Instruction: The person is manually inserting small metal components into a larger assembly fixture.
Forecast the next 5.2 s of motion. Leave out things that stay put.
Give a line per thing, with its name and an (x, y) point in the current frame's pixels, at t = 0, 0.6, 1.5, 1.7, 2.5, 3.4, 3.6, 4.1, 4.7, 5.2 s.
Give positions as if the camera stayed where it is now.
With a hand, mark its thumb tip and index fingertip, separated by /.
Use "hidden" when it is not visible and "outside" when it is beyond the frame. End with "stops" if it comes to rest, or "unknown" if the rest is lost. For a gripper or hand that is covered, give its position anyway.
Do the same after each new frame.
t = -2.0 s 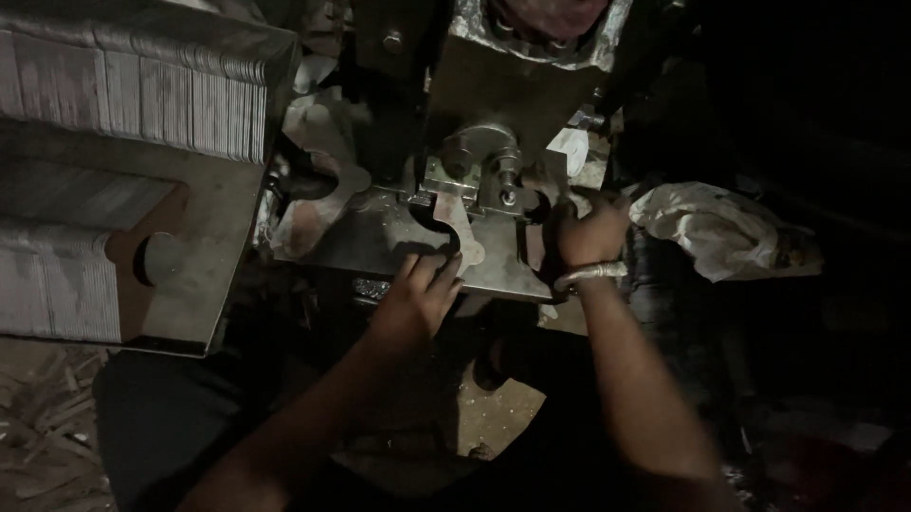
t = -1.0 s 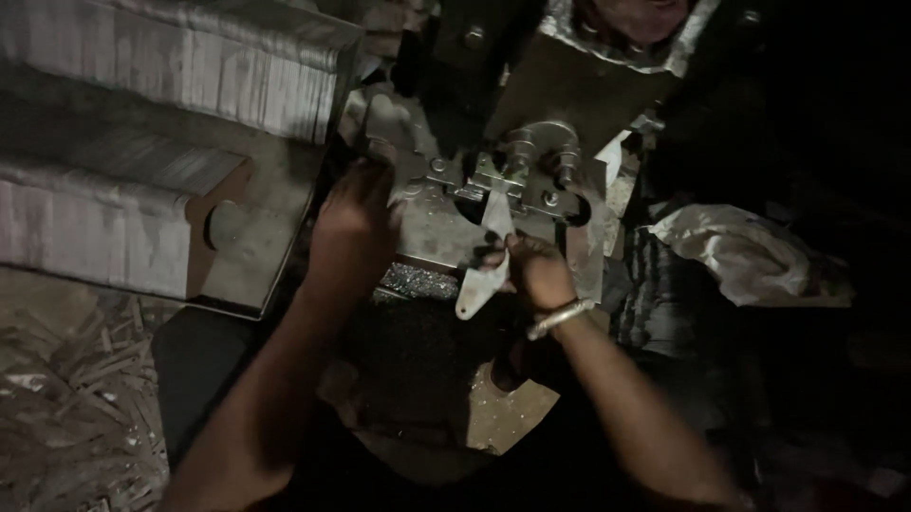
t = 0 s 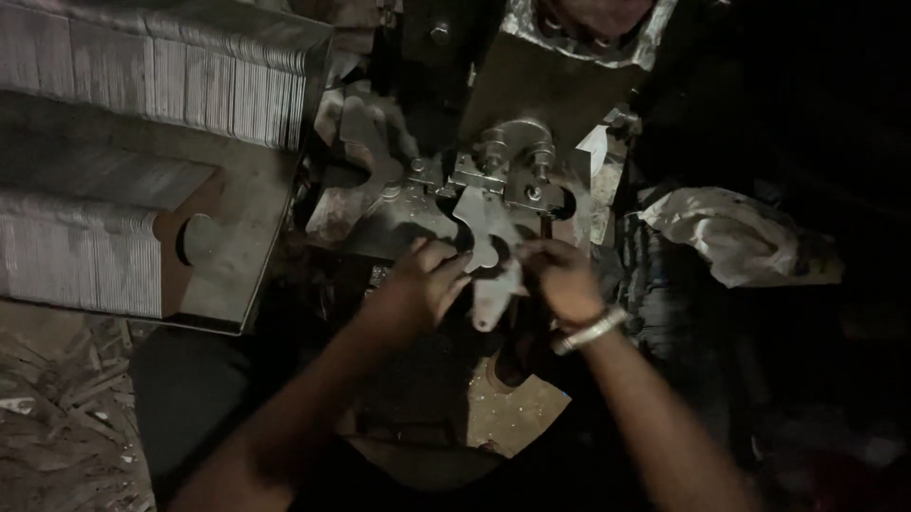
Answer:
notched metal plate: (501, 282) (580, 203) (582, 215) (582, 215) (582, 215) hidden hidden hidden hidden hidden
notched metal plate: (481, 239) (492, 228) (483, 278) (481, 248) (492, 244) (579, 206) stops
notched metal plate: hidden hidden hidden (374, 161) (477, 251) (491, 233) (490, 234) (482, 269) (477, 239) (485, 276)
notched metal plate: hidden hidden hidden hidden hidden hidden hidden hidden (373, 157) (481, 244)
left hand: (463, 286)/(467, 256) (485, 280)/(487, 247) (411, 236)/(403, 197) (375, 207)/(363, 170) (452, 294)/(463, 262) (482, 281)/(486, 249) (484, 284)/(485, 251) (431, 263)/(418, 233) (365, 210)/(368, 180) (462, 300)/(473, 269)
right hand: (524, 255)/(518, 250) (592, 202)/(596, 191) (498, 265)/(488, 279) (498, 225)/(484, 238) (499, 232)/(491, 237) (593, 200)/(599, 187) (532, 261)/(519, 226) (490, 282)/(490, 279) (493, 217)/(479, 225) (508, 245)/(500, 245)

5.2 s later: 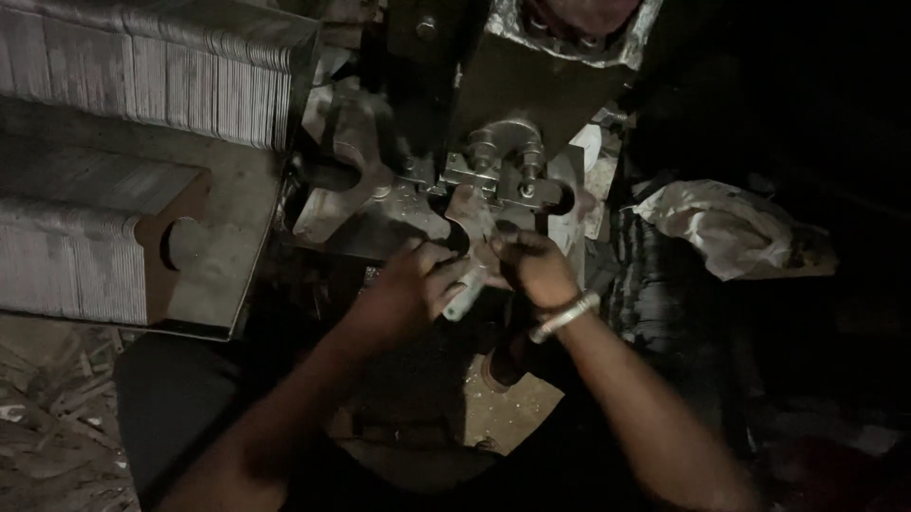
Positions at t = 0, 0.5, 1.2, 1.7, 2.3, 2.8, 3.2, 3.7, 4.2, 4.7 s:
notched metal plate: (480, 273) (577, 206) (579, 208) (579, 208) (579, 208) (579, 208) hidden hidden hidden hidden
notched metal plate: (475, 242) (482, 226) (484, 230) (478, 254) (470, 242) (528, 257) (585, 222) (575, 208) stops
notched metal plate: hidden hidden hidden hidden (348, 159) (384, 227) (485, 235) (484, 227) (478, 231) (467, 258)
left hand: (458, 298)/(468, 267) (474, 284)/(477, 250) (478, 285)/(482, 255) (361, 211)/(350, 170) (359, 212)/(352, 178) (397, 258)/(411, 224) (476, 279)/(480, 246) (478, 281)/(480, 246) (478, 282)/(479, 252) (365, 216)/(357, 167)
right hand: (503, 241)/(495, 241) (589, 195)/(594, 190) (495, 270)/(481, 229) (492, 225)/(476, 244) (486, 217)/(471, 228) (547, 251)/(540, 250) (600, 212)/(601, 223) (580, 191)/(593, 187) (492, 273)/(477, 230) (485, 241)/(475, 256)

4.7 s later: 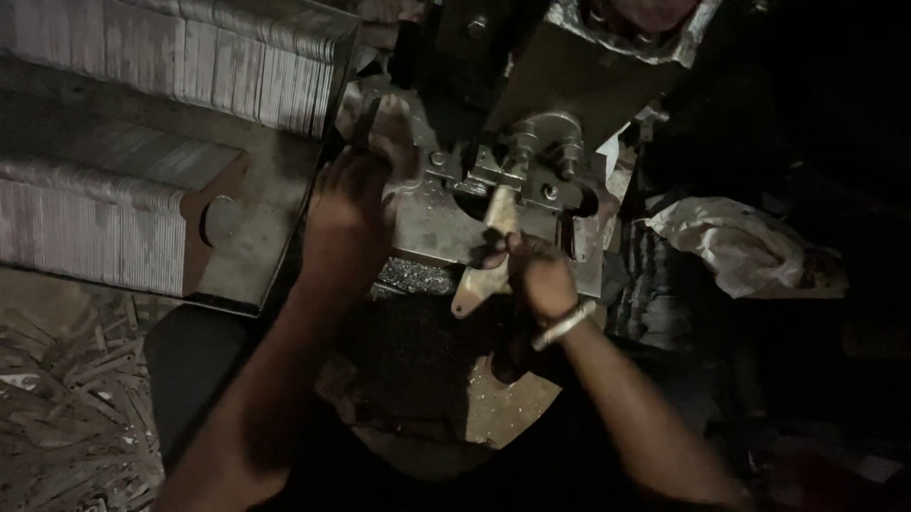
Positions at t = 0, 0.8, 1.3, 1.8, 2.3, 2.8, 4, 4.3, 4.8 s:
notched metal plate: (494, 253) (490, 249) (600, 236) (605, 210) (605, 210) (605, 210) (605, 210) hidden hidden
notched metal plate: (399, 152) (463, 213) (502, 235) (505, 229) (507, 237) (491, 241) (559, 253) (604, 235) (593, 212)
notched metal plate: hidden hidden hidden hidden hidden hidden (405, 154) (507, 237) (526, 210)
left hand: (394, 209)/(391, 161) (436, 273)/(448, 238) (486, 280)/(497, 248) (495, 279)/(500, 248) (502, 290)/(505, 260) (387, 208)/(380, 166) (391, 211)/(396, 184) (466, 277)/(485, 252) (502, 271)/(506, 242)
right hand: (505, 240)/(493, 255) (510, 221)/(496, 233) (618, 237)/(616, 224) (599, 211)/(602, 201) (511, 276)/(500, 244) (508, 218)/(494, 228) (587, 248)/(579, 255) (627, 229)/(619, 237) (610, 197)/(615, 193)

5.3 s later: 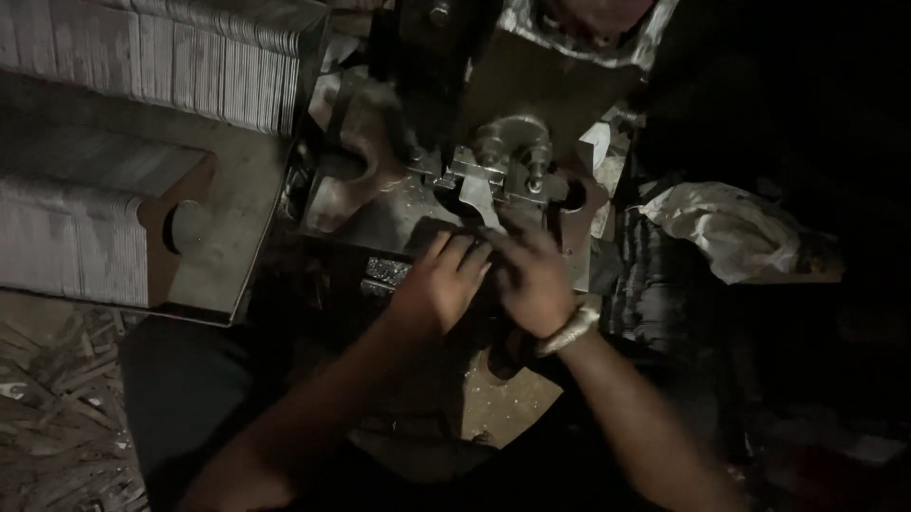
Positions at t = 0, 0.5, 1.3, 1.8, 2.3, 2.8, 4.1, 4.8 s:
notched metal plate: (485, 213) (470, 248) (466, 236) (594, 212) (585, 197) (585, 197) (585, 197) hidden
notched metal plate: hidden (374, 145) (435, 204) (488, 224) (490, 221) (469, 275) (511, 263) (583, 193)
left hand: (483, 274)/(483, 247) (372, 203)/(355, 168) (414, 258)/(432, 210) (481, 276)/(485, 240) (478, 277)/(483, 241) (447, 291)/(448, 237) (469, 279)/(469, 246) (479, 275)/(481, 242)
right hand: (517, 260)/(501, 222) (490, 221)/(478, 239) (497, 216)/(488, 227) (615, 199)/(610, 199) (572, 211)/(576, 196) (486, 279)/(482, 262) (546, 248)/(541, 246) (606, 189)/(620, 178)

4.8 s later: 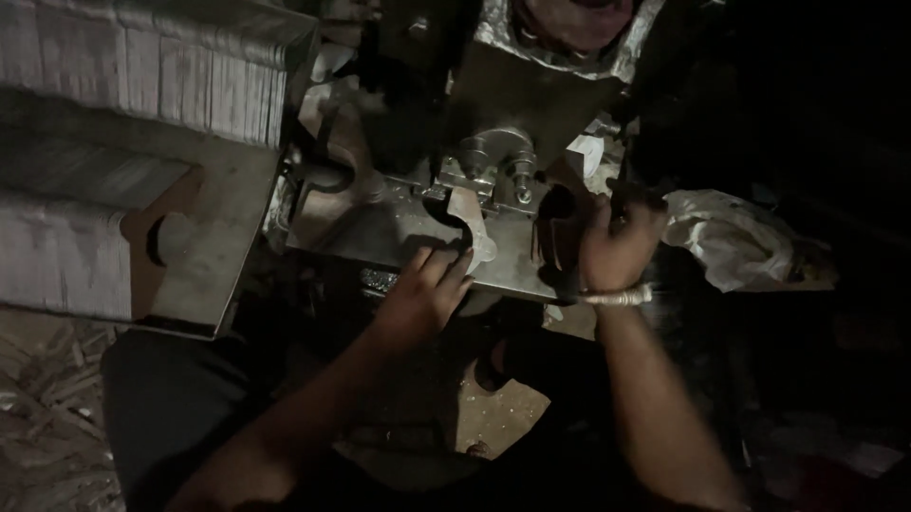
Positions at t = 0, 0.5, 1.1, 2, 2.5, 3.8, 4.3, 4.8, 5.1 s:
notched metal plate: (477, 236) (472, 241) (460, 250) (508, 274) (572, 219) (582, 217) (582, 217) hidden hidden
notched metal plate: hidden hidden (354, 160) (472, 248) (471, 238) (457, 248) (456, 256) (575, 242) (569, 224)
notched metal plate: hidden hidden hidden hidden hidden (349, 159) (411, 225) (467, 246) (472, 242)
left hand: (468, 287)/(469, 254) (467, 313)/(467, 272) (338, 220)/(342, 187) (453, 292)/(464, 262) (463, 289)/(468, 255) (340, 220)/(340, 186) (374, 259)/(382, 237) (463, 294)/(467, 261) (464, 290)/(467, 255)
right hand: (595, 203)/(608, 192) (480, 285)/(470, 247) (475, 222)/(464, 231) (533, 257)/(536, 253) (592, 196)/(613, 188) (477, 222)/(464, 236) (481, 232)/(470, 240) (599, 225)/(605, 223) (591, 196)/(598, 191)

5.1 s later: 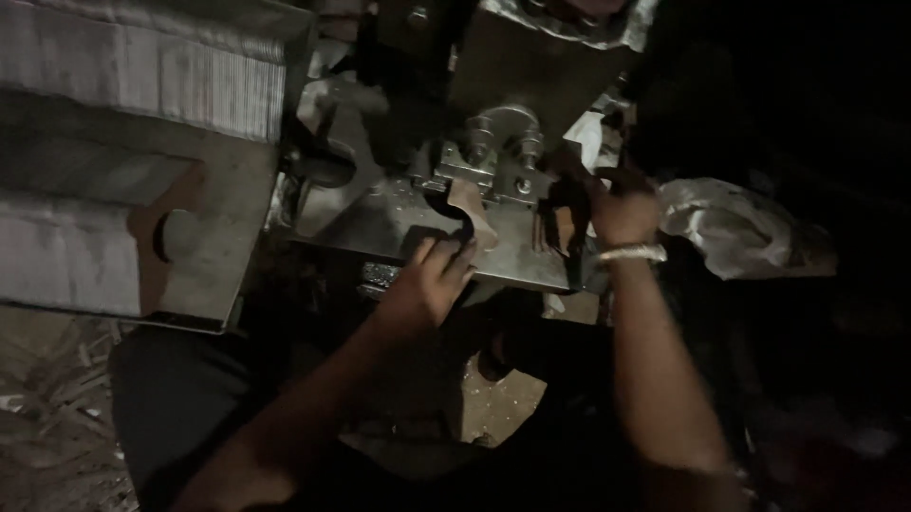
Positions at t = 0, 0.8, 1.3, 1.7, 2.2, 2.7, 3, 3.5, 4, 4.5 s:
notched metal plate: (478, 226) (464, 279) (463, 236) (467, 236) (554, 244) (574, 192) (586, 200) stops
notched metal plate: hidden (362, 170) (355, 157) (361, 170) (476, 229) (479, 221) (471, 211) (462, 266) (466, 237) (461, 252)
notched metal plate: hidden hidden hidden hidden (354, 166) (354, 166) (354, 166) (354, 166) (351, 159) (436, 203)
left hand: (471, 274)/(473, 240) (443, 282)/(439, 237) (342, 211)/(342, 187) (360, 220)/(360, 196) (470, 283)/(470, 248) (473, 281)/(473, 249) (471, 278)/(471, 248) (391, 232)/(391, 197) (346, 209)/(345, 182) (414, 259)/(420, 234)
right hand: (593, 178)/(600, 173) (480, 279)/(475, 271) (482, 210)/(469, 219) (483, 213)/(471, 224) (580, 238)/(582, 230) (590, 182)/(597, 169) (489, 258)/(482, 228) (475, 263)/(468, 267) (483, 211)/(470, 219) (491, 218)/(481, 225)

